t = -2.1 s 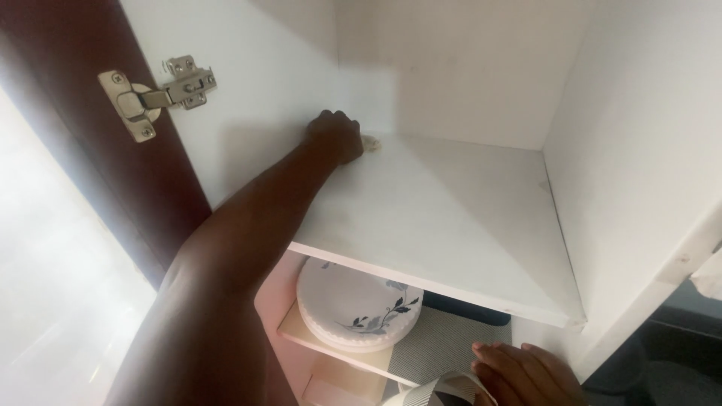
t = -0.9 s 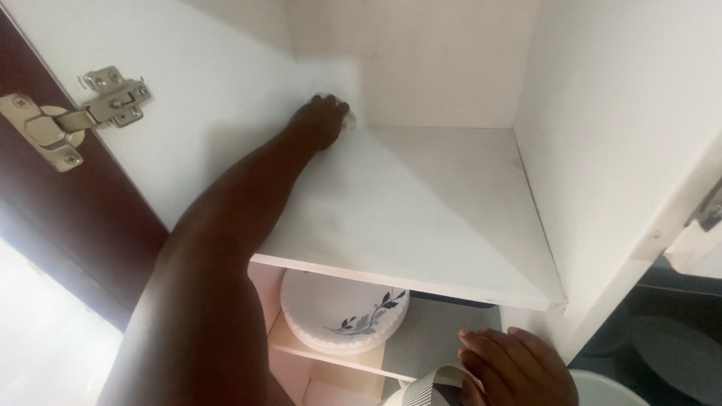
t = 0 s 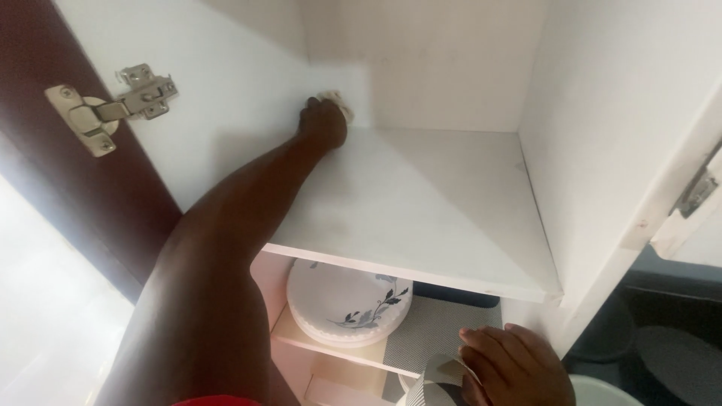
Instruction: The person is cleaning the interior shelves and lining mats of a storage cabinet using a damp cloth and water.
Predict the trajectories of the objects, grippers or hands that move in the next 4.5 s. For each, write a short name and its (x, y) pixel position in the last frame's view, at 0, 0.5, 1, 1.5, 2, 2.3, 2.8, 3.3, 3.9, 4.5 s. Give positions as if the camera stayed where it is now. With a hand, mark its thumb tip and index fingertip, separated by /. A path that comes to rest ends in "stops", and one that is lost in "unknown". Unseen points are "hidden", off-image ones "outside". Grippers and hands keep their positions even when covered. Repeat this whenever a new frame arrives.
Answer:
beige cleaning cloth: (337, 105) (357, 113) (503, 135) outside (408, 131) (449, 194) (463, 279) (321, 209) (284, 238) (239, 282)
cream, grey and black checkered shelf mat: (438, 385) (437, 386) (437, 389) (438, 371) (433, 346) (438, 350) (435, 378) (433, 400) outside outside
left hand: (338, 131)/(328, 119) (397, 130)/(387, 117) (491, 134)/(493, 125) (352, 29)/outside (401, 153)/(401, 142) (427, 215)/(434, 199) (451, 302)/(455, 267) (301, 211)/(305, 204) (250, 248)/(263, 241) (201, 303)/(208, 295)
right hand: (463, 378)/(471, 358) (462, 377)/(470, 357) (459, 379)/(467, 361) (457, 372)/(462, 355) (454, 346)/(461, 337) (450, 357)/(455, 334) (447, 387)/(454, 363) (451, 395)/(463, 369) (457, 397)/(464, 373) (459, 401)/(470, 386)

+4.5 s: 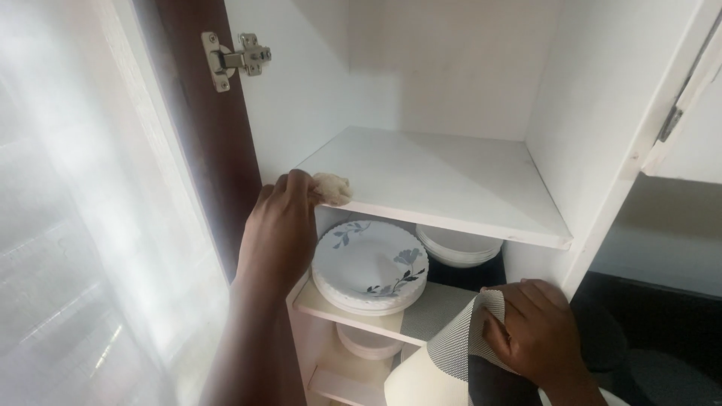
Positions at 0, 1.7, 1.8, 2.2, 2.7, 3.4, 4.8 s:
beige cleaning cloth: (331, 188) (349, 331) (360, 345) (376, 353) (400, 355) (385, 307) (370, 295)
cream, grey and black checkered shelf mat: (449, 355) (445, 200) (444, 203) (446, 213) (453, 208) (443, 174) (434, 164)
left hand: (301, 200)/(306, 197) (343, 286)/(350, 292) (347, 302)/(362, 312) (377, 294)/(352, 328) (396, 298)/(373, 333) (379, 261)/(390, 247) (373, 255)/(367, 218)

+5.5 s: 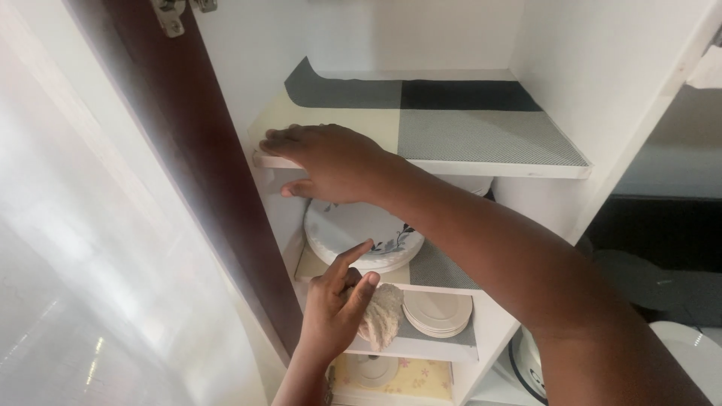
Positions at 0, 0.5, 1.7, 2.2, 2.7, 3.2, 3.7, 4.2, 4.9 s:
beige cleaning cloth: (381, 315) (375, 334) (382, 357) (401, 373) (451, 371) (601, 403) (612, 380) (588, 258) (610, 218)
left hand: (376, 276)/(369, 247) (371, 293)/(366, 260) (381, 316)/(381, 293) (406, 327)/(406, 307) (441, 335)/(445, 327) outside/(609, 384) (615, 390)/(598, 362) (516, 336)/(522, 317) (477, 356)/(481, 341)
right hand: (286, 193)/(265, 145) (286, 193)/(265, 142) (351, 146)/(377, 129) (348, 147)/(373, 124) (468, 338)/(451, 298) (622, 389)/(601, 380) (622, 383)/(609, 354) (582, 262)/(610, 249) (601, 218)/(634, 209)

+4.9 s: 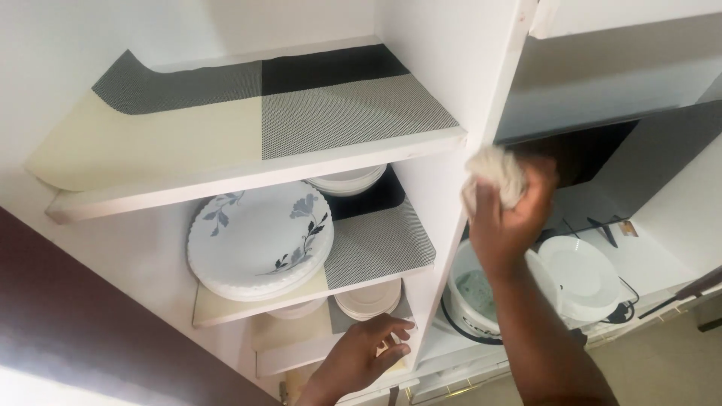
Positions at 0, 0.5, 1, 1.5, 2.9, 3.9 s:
beige cleaning cloth: (493, 179) (496, 166) (512, 138) (490, 149) (440, 282) (423, 334)
left hand: (407, 348)/(408, 328) (408, 358)/(410, 336) (413, 365)/(411, 346) (405, 367)/(401, 350) (397, 362)/(395, 342) (418, 381)/(418, 357)
right hand: (485, 180)/(510, 166) (489, 167)/(517, 151) (504, 139)/(531, 130) (475, 146)/(509, 137) (428, 277)/(455, 264) (421, 335)/(430, 315)

